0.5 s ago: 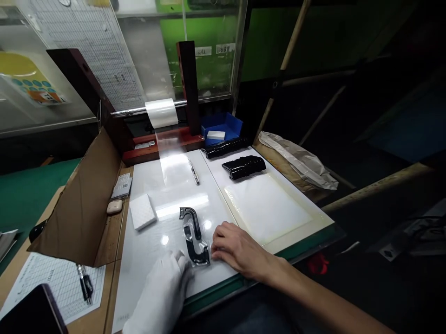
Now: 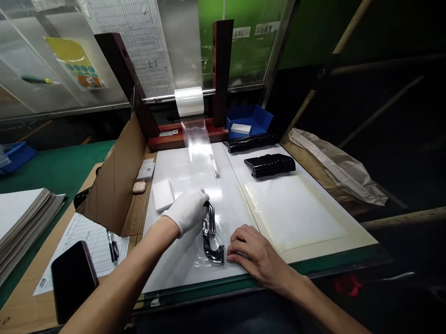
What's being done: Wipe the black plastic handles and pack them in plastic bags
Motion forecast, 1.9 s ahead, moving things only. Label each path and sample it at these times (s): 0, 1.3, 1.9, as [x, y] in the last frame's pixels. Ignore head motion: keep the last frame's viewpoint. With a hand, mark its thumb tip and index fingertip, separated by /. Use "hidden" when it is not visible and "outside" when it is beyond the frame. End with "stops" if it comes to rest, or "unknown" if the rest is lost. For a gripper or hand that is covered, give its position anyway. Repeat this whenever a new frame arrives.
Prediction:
slim utility knife: [214, 165] [199, 168] [216, 165]
left hand: [208, 205]/[205, 207] [196, 184]/[194, 159] [197, 184]/[198, 167]
right hand: [228, 255]/[228, 258] [202, 167]/[203, 166] [212, 177]/[215, 174]

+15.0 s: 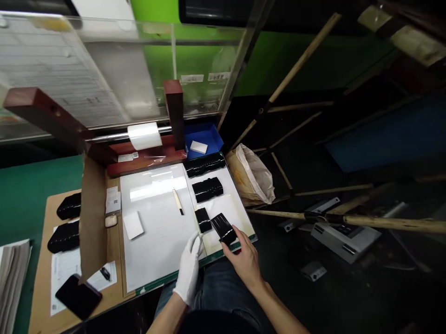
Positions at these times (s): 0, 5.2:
right hand: [225, 242]/[232, 226] outside

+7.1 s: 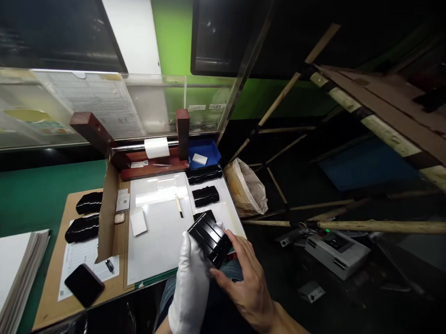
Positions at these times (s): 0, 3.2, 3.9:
bunch of black plastic handles: [210, 238] hidden [190, 222]
bunch of black plastic handles: [432, 98] [282, 207] [184, 256]
left hand: [206, 255]/[215, 230] [278, 237]/[292, 223] [179, 249]/[188, 241]
right hand: [215, 269]/[227, 231] [327, 215]/[296, 204] [183, 286]/[190, 248]

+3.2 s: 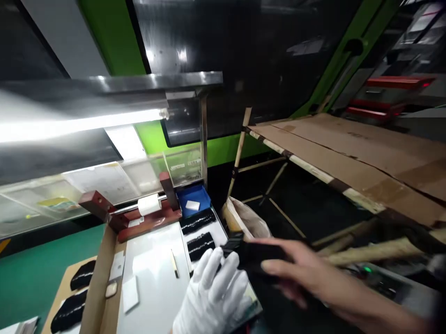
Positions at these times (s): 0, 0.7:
bunch of black plastic handles: [244, 255] outside
left hand: [239, 293]/[245, 273] [152, 330]/[167, 316]
right hand: [255, 260]/[249, 250] outside/[166, 327]

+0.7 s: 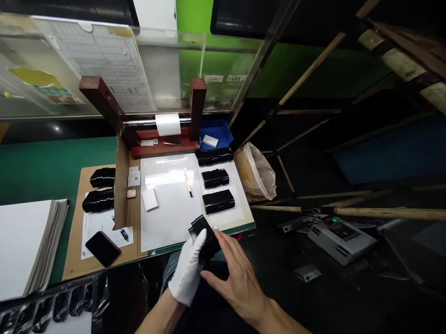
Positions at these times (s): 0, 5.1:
right hand: [207, 267]/[213, 229] [228, 226]/[228, 221]

